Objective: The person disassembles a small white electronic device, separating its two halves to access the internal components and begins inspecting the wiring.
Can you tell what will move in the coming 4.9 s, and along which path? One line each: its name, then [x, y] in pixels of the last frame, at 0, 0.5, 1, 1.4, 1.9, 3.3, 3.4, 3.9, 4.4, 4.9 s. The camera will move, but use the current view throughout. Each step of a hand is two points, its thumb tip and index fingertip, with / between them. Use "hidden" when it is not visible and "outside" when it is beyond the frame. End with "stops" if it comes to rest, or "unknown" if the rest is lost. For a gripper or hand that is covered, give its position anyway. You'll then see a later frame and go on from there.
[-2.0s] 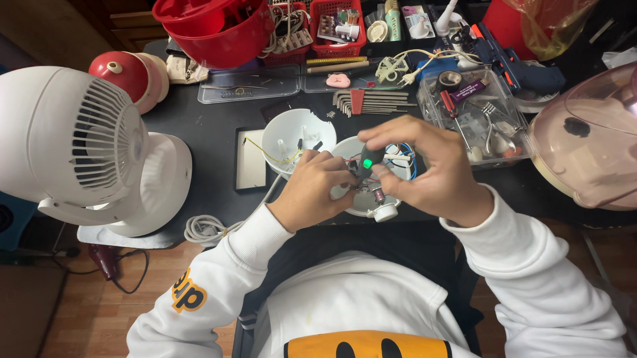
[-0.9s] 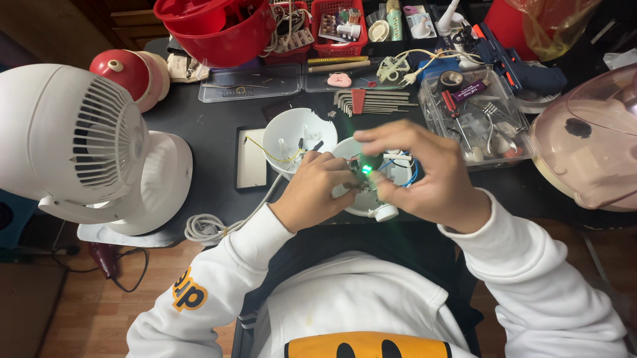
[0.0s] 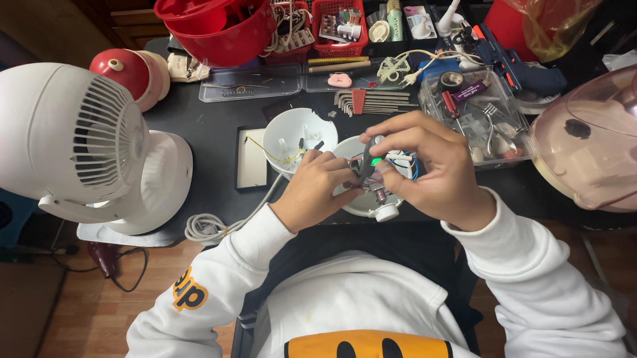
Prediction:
dark screwdriver with green light: [371, 158] [389, 149] [402, 140] [397, 141] [395, 143] [389, 145] [389, 145] [389, 145] [392, 144] [398, 145]
left hand: [362, 191]/[355, 187] [364, 190]/[349, 187] [361, 191]/[358, 181] [355, 190]/[357, 188] [264, 164]/[261, 160] [253, 174]/[261, 178] [253, 174]/[263, 176] [254, 175]/[264, 175] [273, 176]/[265, 177] [342, 192]/[355, 140]
right hand: [379, 157]/[375, 154] [387, 149]/[408, 131] [402, 136]/[427, 121] [397, 139]/[419, 124] [393, 140]/[414, 127] [385, 142]/[403, 130] [385, 142]/[403, 130] [383, 143]/[401, 130] [391, 138]/[405, 128] [401, 134]/[408, 124]

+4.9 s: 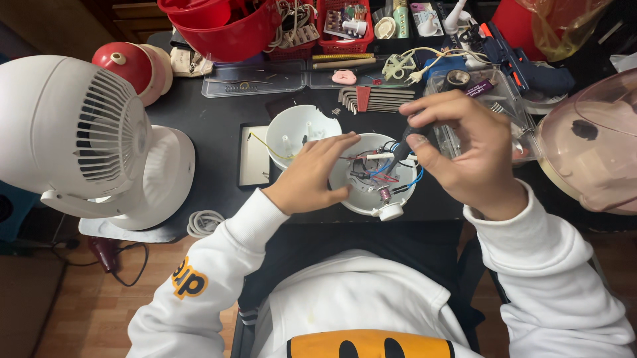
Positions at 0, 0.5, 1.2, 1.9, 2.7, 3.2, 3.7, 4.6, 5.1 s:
dark screwdriver with green light: [406, 143] [401, 145] [415, 139] hidden hidden hidden [422, 158] [406, 150] [404, 150]
white housing half with yellow wire and power cord: [305, 139] [305, 139] [306, 143] [295, 153] stops
left hand: [346, 190]/[360, 138] [355, 195]/[366, 143] [376, 197]/[366, 144] [355, 185]/[362, 141] [329, 148]/[343, 140] [334, 153]/[342, 136] [348, 163]/[351, 136] [356, 178]/[340, 170] [364, 175]/[359, 163]
right hand: [409, 133]/[416, 123] [402, 137]/[404, 129] [424, 126]/[428, 116] [404, 180]/[391, 154] [374, 231]/[374, 209] [405, 198]/[401, 206] [438, 171]/[411, 163] [393, 159]/[405, 133] [387, 164]/[398, 140]

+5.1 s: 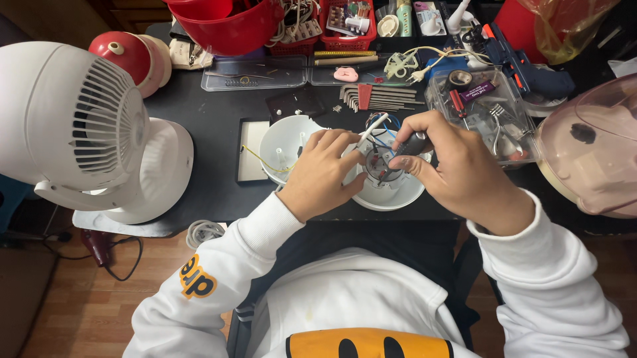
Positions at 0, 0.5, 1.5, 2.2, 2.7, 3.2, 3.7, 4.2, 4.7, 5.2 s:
dark screwdriver with green light: [408, 149] [405, 152] [402, 152] stops
left hand: [366, 174]/[362, 161] [369, 187]/[382, 154] [378, 188]/[381, 171] stops
right hand: [391, 163]/[403, 139] [388, 167]/[402, 138] [404, 164]/[401, 139] [411, 163]/[395, 139] [398, 160]/[402, 149] [386, 154]/[394, 136] [384, 164]/[394, 136] [387, 166]/[388, 143] [395, 157]/[390, 145] [404, 151]/[398, 141]

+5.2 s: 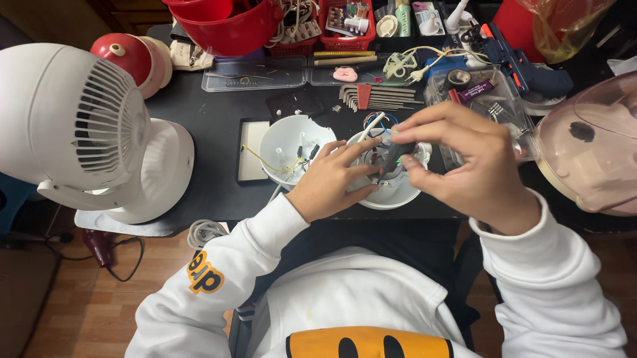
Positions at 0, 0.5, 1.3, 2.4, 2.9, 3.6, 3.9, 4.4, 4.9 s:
right hand: [402, 149]/[396, 139] [407, 148]/[395, 135] [386, 161]/[398, 146] [388, 159]/[394, 143] [402, 147]/[397, 141] [393, 152]/[397, 134] [400, 145]/[403, 129] [390, 154]/[401, 145] [385, 155]/[398, 138]

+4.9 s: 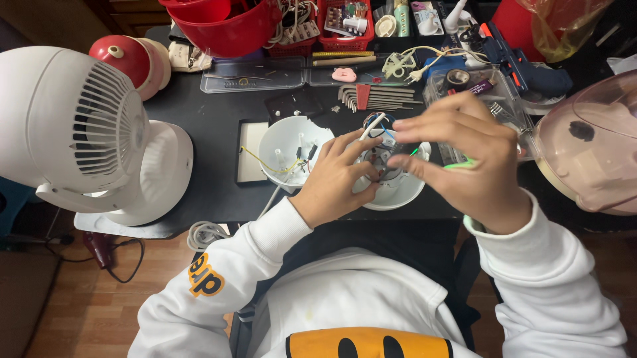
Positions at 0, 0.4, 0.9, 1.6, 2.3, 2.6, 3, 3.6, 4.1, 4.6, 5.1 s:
dark screwdriver with green light: [401, 149] [401, 147] [397, 149] [401, 144] [399, 144] [399, 145] [398, 146] [397, 146] [398, 147] [415, 142] [414, 142]
right hand: [385, 156]/[397, 139] [405, 143]/[402, 133] [395, 147]/[404, 137] [410, 144]/[410, 114] [406, 141]/[398, 126] [389, 144]/[399, 136] [404, 141]/[395, 136] [403, 138]/[403, 128] [381, 153]/[402, 148] [414, 128]/[441, 127] [413, 126]/[437, 127]

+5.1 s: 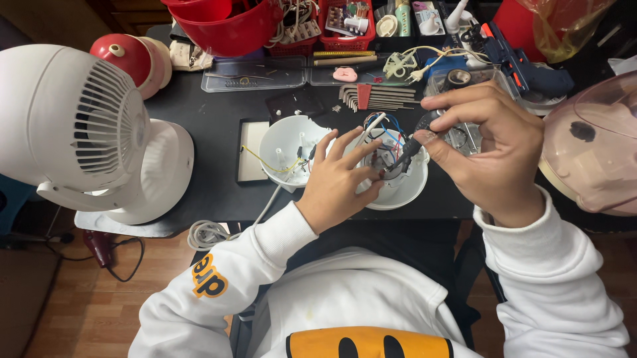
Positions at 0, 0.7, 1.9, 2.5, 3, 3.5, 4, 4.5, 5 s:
dark screwdriver with green light: [415, 142] [415, 141] [408, 144] [412, 131] [388, 135] [386, 135] stops
left hand: [382, 179]/[375, 180] [337, 136]/[336, 131] [234, 155]/[260, 163] [350, 171]/[360, 130] [354, 173]/[364, 128] [362, 177]/[356, 142] [371, 176]/[350, 155] [375, 178]/[349, 160] [372, 179]/[355, 146]
right hand: [414, 126]/[439, 127] [412, 126]/[433, 130] [403, 132]/[423, 133] [430, 117]/[439, 119] [404, 126]/[403, 127] [399, 124]/[402, 127] [397, 126]/[403, 126] [376, 148]/[389, 128] [383, 137]/[386, 113]

